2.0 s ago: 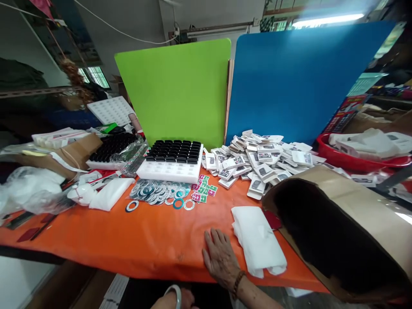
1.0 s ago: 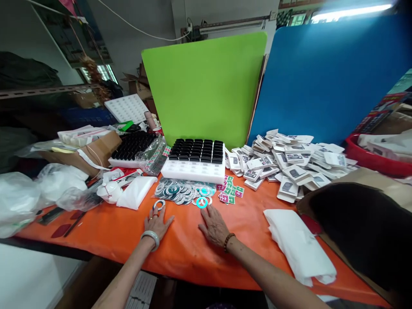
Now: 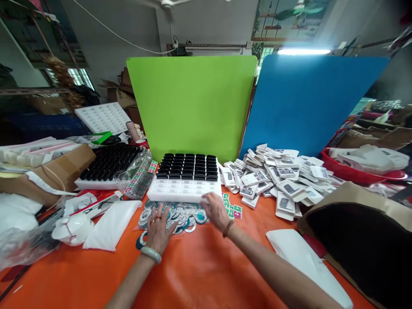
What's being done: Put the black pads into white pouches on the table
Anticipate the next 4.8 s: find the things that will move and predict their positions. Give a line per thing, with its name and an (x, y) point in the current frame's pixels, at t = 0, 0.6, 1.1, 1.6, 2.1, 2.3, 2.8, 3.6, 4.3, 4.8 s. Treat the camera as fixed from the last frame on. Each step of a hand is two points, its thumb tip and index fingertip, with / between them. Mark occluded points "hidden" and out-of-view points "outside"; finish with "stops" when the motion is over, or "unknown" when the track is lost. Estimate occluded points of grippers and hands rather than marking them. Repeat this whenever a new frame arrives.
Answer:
black pad: (212, 178) (213, 178) (217, 179) (246, 281) (257, 281) (257, 284) stops
black pad: (200, 177) (200, 177) (200, 177) (200, 177) (200, 177) (200, 177) (200, 177) (236, 292) stops
black pad: (187, 176) (187, 176) (187, 176) (187, 176) (187, 176) (187, 176) (187, 176) (187, 176) (188, 177) (213, 294)
left hand: (173, 221)/(167, 208) (187, 199)/(187, 189) (190, 200)/(192, 189) (191, 200)/(192, 188) (191, 199)/(191, 187) (190, 201)/(191, 188) (188, 202)/(191, 188) (189, 202)/(191, 188) (189, 203)/(191, 189) (170, 198)/(167, 187)
right hand: (203, 202)/(201, 200) (210, 178)/(209, 177) (217, 176)/(218, 178) (241, 267)/(242, 268) (250, 269)/(253, 268) (247, 253)/(248, 250) (202, 176)/(201, 176) (219, 230)/(221, 233) (193, 176)/(194, 177) (201, 241)/(204, 240)

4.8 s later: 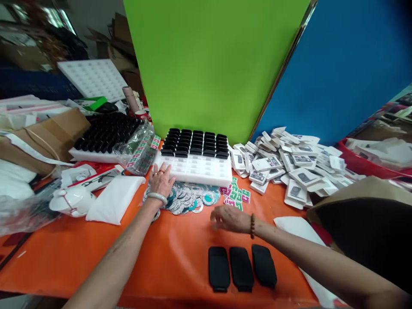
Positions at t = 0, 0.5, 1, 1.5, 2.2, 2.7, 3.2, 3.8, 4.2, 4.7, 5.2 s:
black pad: (181, 154) (180, 154) (196, 263) stops
black pad: (167, 153) (167, 153) (167, 153) (166, 153) (177, 256) (174, 261) stops
black pad: hidden hidden hidden hidden (222, 155) (221, 153) (238, 146) (247, 227) stops
black pad: hidden hidden hidden hidden (209, 152) (209, 152) (209, 152) (209, 152) (209, 151) (224, 200) (227, 226)
left hand: (175, 175)/(172, 164) (171, 177)/(170, 166) (173, 178)/(171, 166) (171, 179)/(170, 167) (172, 179)/(171, 166) (184, 175)/(186, 164) (191, 173)/(192, 165) stops
right hand: (210, 220)/(213, 219) (182, 148)/(180, 148) (197, 244)/(196, 245) (167, 151)/(166, 151) (181, 244)/(180, 245) (225, 153)/(223, 151) (240, 147)/(239, 147) (239, 189)/(239, 192) (209, 151)/(208, 152) (225, 190)/(224, 190) (202, 150)/(201, 150)

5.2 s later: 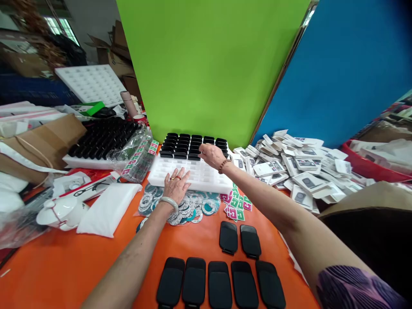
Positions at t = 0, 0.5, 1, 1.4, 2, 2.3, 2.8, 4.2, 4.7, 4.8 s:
black pad: (229, 237) (229, 237) (229, 237) (229, 237) (229, 237) (229, 237) (229, 237) (243, 244) stops
black pad: (194, 157) (207, 195) (217, 240) stops
black pad: (180, 155) (180, 155) (180, 155) (179, 156) (203, 227) (207, 225) (191, 239) (216, 243) (197, 247) (197, 247)
left hand: (188, 184)/(191, 173) (189, 184)/(191, 173) (188, 184)/(190, 173) (187, 185)/(191, 173) (186, 211)/(192, 197) (188, 226)/(198, 217) (190, 211)/(196, 205) (210, 253)/(209, 231) (185, 213)/(184, 195) (178, 200)/(176, 185)
right hand: (200, 157)/(200, 156) (208, 185)/(206, 186) (198, 174)/(197, 177) (181, 149)/(180, 150) (206, 220)/(210, 221) (212, 218)/(218, 220) (197, 229)/(196, 228) (237, 267)/(227, 243) (197, 175)/(195, 172) (189, 165)/(187, 163)

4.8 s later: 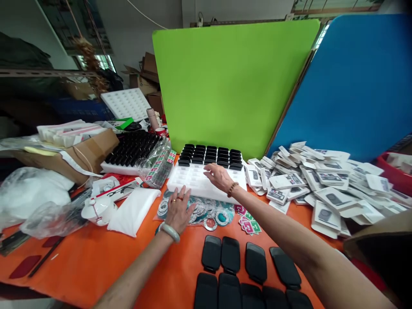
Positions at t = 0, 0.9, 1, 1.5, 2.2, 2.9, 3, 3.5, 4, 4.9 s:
black pad: (211, 252) (211, 252) (211, 252) (238, 254) stops
black pad: (184, 163) (198, 230) (193, 244) (218, 248) (217, 248) stops
left hand: (194, 206)/(193, 192) (178, 213)/(180, 203) (179, 228)/(181, 217) (213, 251)/(211, 234) (241, 257)/(235, 234) (252, 276)/(247, 247) (245, 300)/(241, 257) outside/(238, 280) outside/(238, 279) outside/(235, 272)
right hand: (205, 173)/(204, 171) (203, 218)/(200, 220) (199, 231)/(197, 231) (245, 261)/(241, 245) (278, 268)/(275, 251) outside/(286, 279) outside/(282, 280) outside/(276, 286) outside/(261, 288) outside/(273, 297)

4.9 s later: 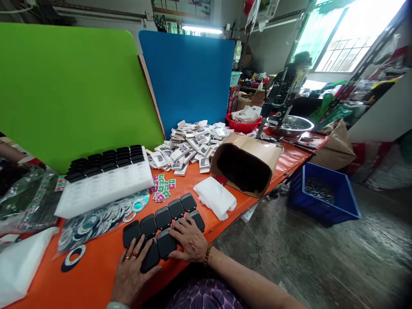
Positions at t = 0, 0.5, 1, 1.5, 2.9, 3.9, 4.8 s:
left hand: (157, 263)/(153, 240) (158, 262)/(153, 240) (155, 266)/(147, 241) (110, 269)/(120, 252) (95, 270)/(110, 260) (91, 265)/(107, 258) (175, 223)/(177, 214)
right hand: (167, 260)/(168, 233) (168, 261)/(169, 235) (169, 261)/(168, 237) (169, 260)/(168, 237) (222, 189)/(222, 186) (219, 191)/(216, 192) (211, 197)/(213, 199)

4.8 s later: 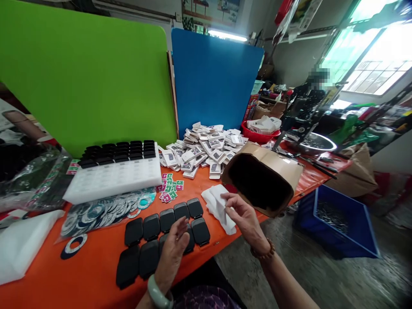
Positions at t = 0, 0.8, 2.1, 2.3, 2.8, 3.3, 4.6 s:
black pad: (127, 267) (127, 267) (125, 274) (124, 274) (123, 284) (153, 267) (141, 280)
white foam pouch: (222, 209) (184, 279) outside outside outside (146, 280) (144, 272)
left hand: (184, 231)/(186, 220) (183, 259)/(181, 240) outside outside outside (148, 278)/(146, 288) (135, 278)/(124, 256)
right hand: (225, 209)/(227, 211) (184, 253)/(184, 241) (128, 291)/(129, 265) (127, 289)/(124, 266) (130, 271)/(138, 257) (158, 265)/(164, 252) (138, 276)/(135, 256)

